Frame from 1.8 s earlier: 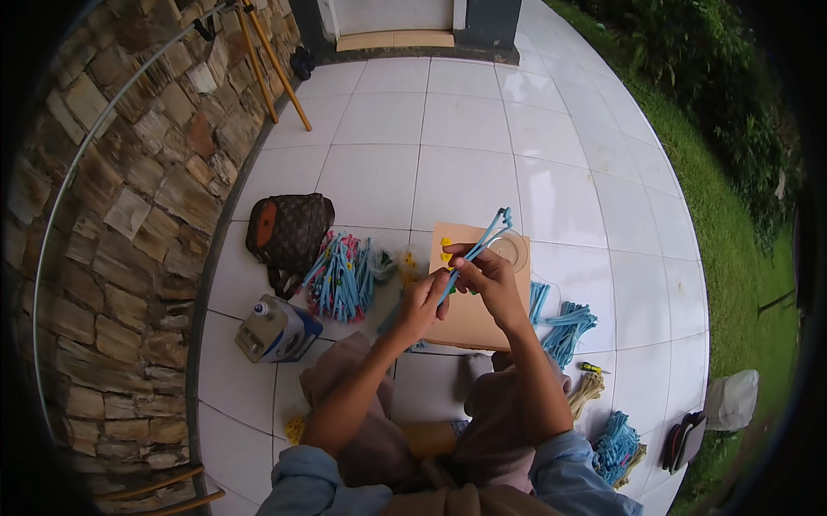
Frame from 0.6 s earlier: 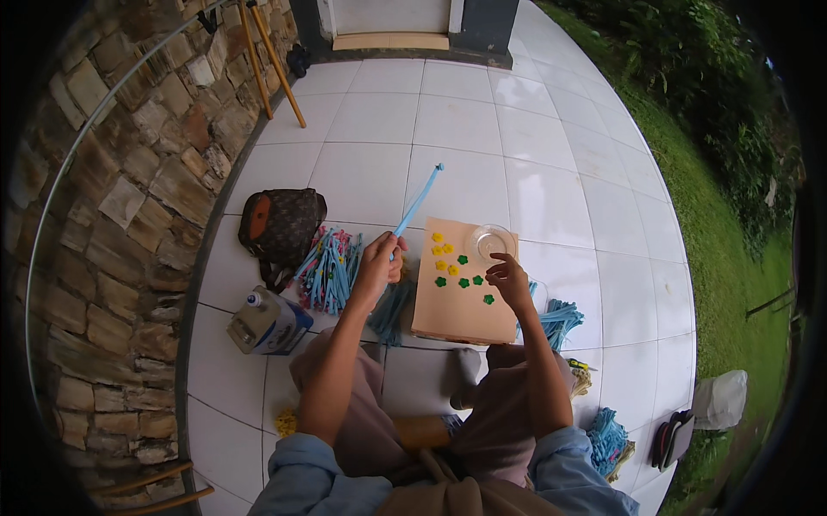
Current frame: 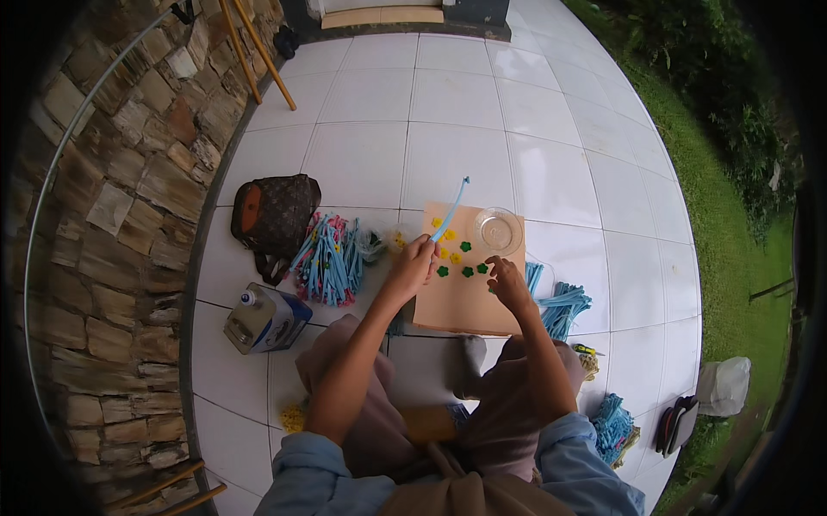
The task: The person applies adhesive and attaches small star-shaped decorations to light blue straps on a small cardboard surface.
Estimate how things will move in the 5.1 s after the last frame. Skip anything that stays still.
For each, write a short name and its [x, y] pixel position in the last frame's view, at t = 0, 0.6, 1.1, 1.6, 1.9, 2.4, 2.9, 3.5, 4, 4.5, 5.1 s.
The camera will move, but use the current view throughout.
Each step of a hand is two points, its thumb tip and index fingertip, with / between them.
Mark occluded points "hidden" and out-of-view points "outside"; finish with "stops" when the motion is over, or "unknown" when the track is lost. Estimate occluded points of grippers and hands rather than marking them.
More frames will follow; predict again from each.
light blue strap: [438, 233] [458, 236] [415, 227] [413, 227] [430, 236] [444, 232] [440, 232] [442, 231] [451, 232] [447, 224] [446, 227]
green flower decoration: [490, 275] [485, 262] [448, 259] [459, 239] [444, 243] [433, 239] [433, 242] [431, 242] [432, 247] [432, 239] [432, 240]
left hand: [434, 240]/[438, 254] [472, 248]/[456, 255] [446, 249]/[418, 248] [412, 239]/[417, 256] [420, 250]/[431, 263] [425, 255]/[426, 259] [425, 257]/[426, 263] [421, 255]/[430, 268] [429, 254]/[434, 265] [427, 243]/[430, 259] [428, 246]/[428, 262]
right hand: [490, 281]/[488, 261] [483, 268]/[498, 242] [455, 270]/[466, 238] [462, 245]/[493, 228] [454, 246]/[477, 227] [442, 244]/[476, 233] [440, 243]/[478, 233] [438, 242]/[463, 224] [438, 237]/[476, 208] [438, 230]/[470, 203] [437, 231]/[469, 213]

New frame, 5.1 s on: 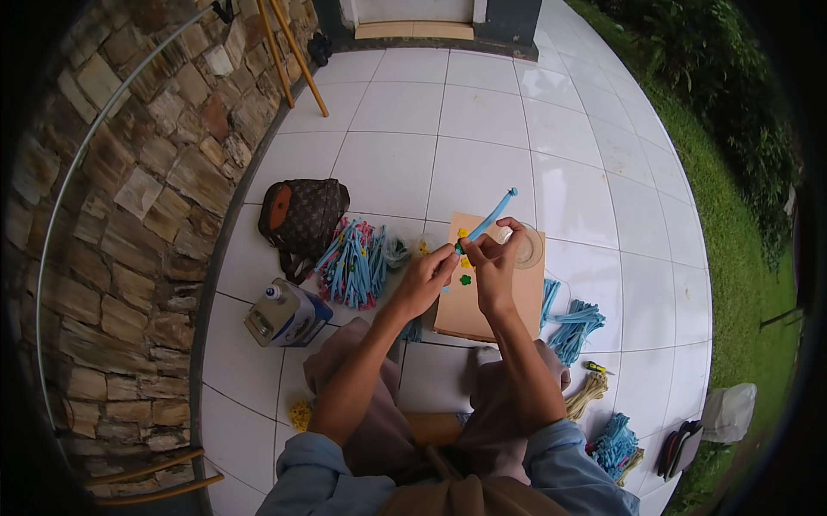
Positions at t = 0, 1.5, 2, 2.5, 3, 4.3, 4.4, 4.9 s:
light blue strap: [473, 236] [404, 201] hidden hidden hidden hidden hidden hidden
green flower decoration: [460, 246] [408, 181] hidden hidden hidden hidden hidden hidden
light blue strap: hidden [427, 222] [385, 228] [456, 255] [444, 257] [418, 218] [421, 221] [427, 224]
yellow flower decoration: [479, 268] [479, 268] [479, 268] [479, 268] [479, 268] [480, 265] [473, 249] [459, 247]
left hand: [456, 253]/[454, 268] [378, 245]/[400, 278] [372, 225]/[385, 216] [444, 274]/[435, 256] [415, 254]/[412, 259] [436, 232]/[418, 242] [442, 235]/[420, 244] [448, 242]/[421, 247]
right hand: [465, 239]/[494, 224] [424, 228]/[436, 196] [451, 311]/[456, 294] [473, 243]/[472, 214] [489, 231]/[494, 215] [481, 267]/[482, 243] [473, 259]/[479, 231] [459, 260]/[470, 234]

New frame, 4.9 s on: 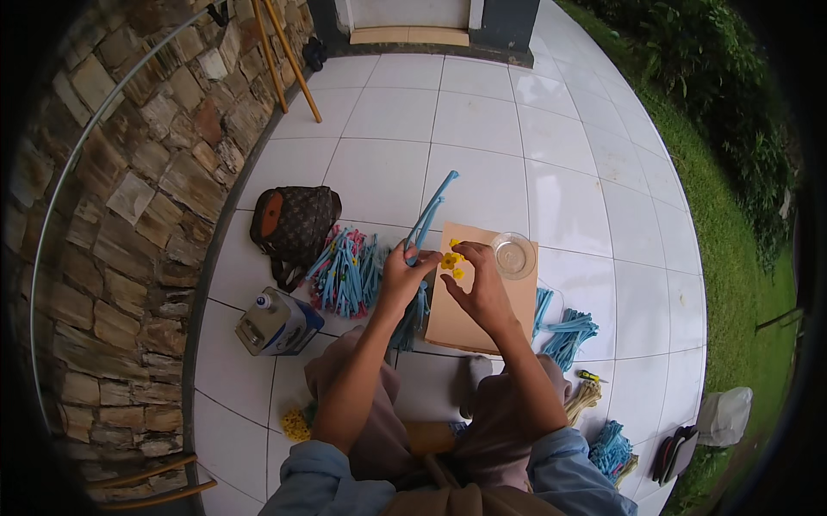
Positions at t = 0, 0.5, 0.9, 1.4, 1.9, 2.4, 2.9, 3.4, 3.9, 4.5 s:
light blue strap: [417, 236] [422, 233] [442, 249] [445, 253] [459, 243] [460, 245] [459, 243] [471, 248] [453, 258] hidden
yellow flower decoration: [450, 261] [468, 246] [477, 242] [465, 249] [453, 249] [454, 250] [454, 249] [460, 247] [467, 245] hidden
left hand: [439, 255]/[412, 259] [421, 244]/[419, 244] [434, 253]/[430, 255] [439, 260]/[413, 269] [446, 261]/[421, 270] [446, 261]/[422, 271] [446, 260]/[422, 270] [456, 263]/[432, 273] [446, 277]/[436, 255] [321, 238]/[313, 241]
right hand: [449, 272]/[460, 247] [472, 252]/[501, 234] [487, 245]/[505, 235] [478, 253]/[500, 242] [468, 253]/[492, 245] [466, 254]/[493, 246] [466, 251]/[494, 237] [461, 245]/[495, 228] [476, 232]/[498, 212] [374, 268]/[379, 261]

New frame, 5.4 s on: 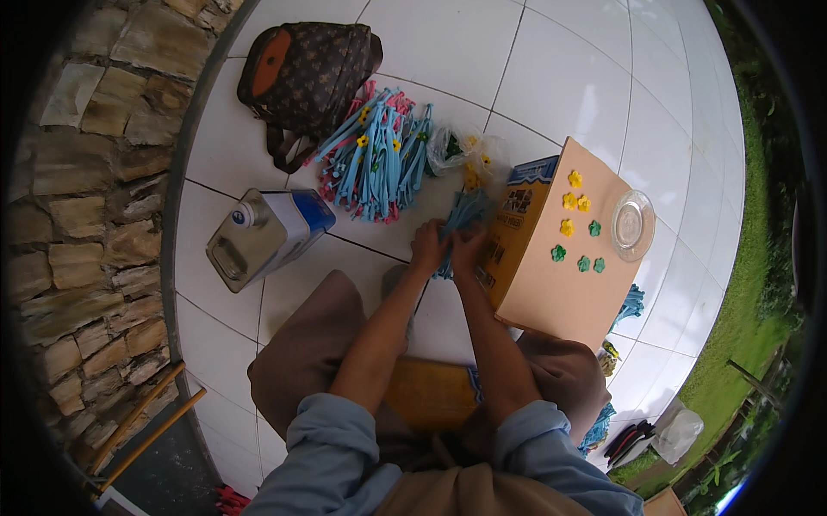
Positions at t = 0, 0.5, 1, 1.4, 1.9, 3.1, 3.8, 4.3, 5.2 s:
light blue strap: [447, 235] [446, 212] [448, 199] [489, 158] hidden [583, 237] [534, 236] [526, 182] [537, 160]
left hand: [451, 235]/[442, 221] [446, 215]/[443, 202] [440, 234]/[434, 218] [444, 149]/[448, 108] [480, 226]/[476, 214] [562, 240]/[540, 220] [496, 198]/[480, 191] [506, 187]/[471, 169] [573, 196]/[533, 172]
right hand: [452, 231]/[472, 222] [452, 207]/[485, 192] [478, 204]/[511, 171] [502, 220]/[530, 182] [480, 240]/[504, 191] [678, 268]/[668, 203] [665, 252]/[679, 195] [655, 219]/[675, 173] [564, 228]/[611, 191]

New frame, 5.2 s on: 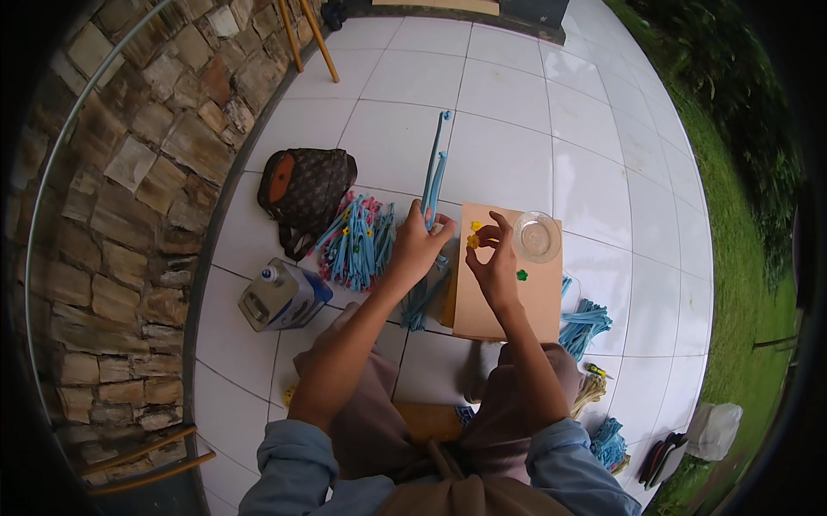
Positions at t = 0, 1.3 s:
yellow flower decoration: [473, 241] [479, 219]
right hand: [473, 251]/[492, 216] [490, 221]/[515, 202]

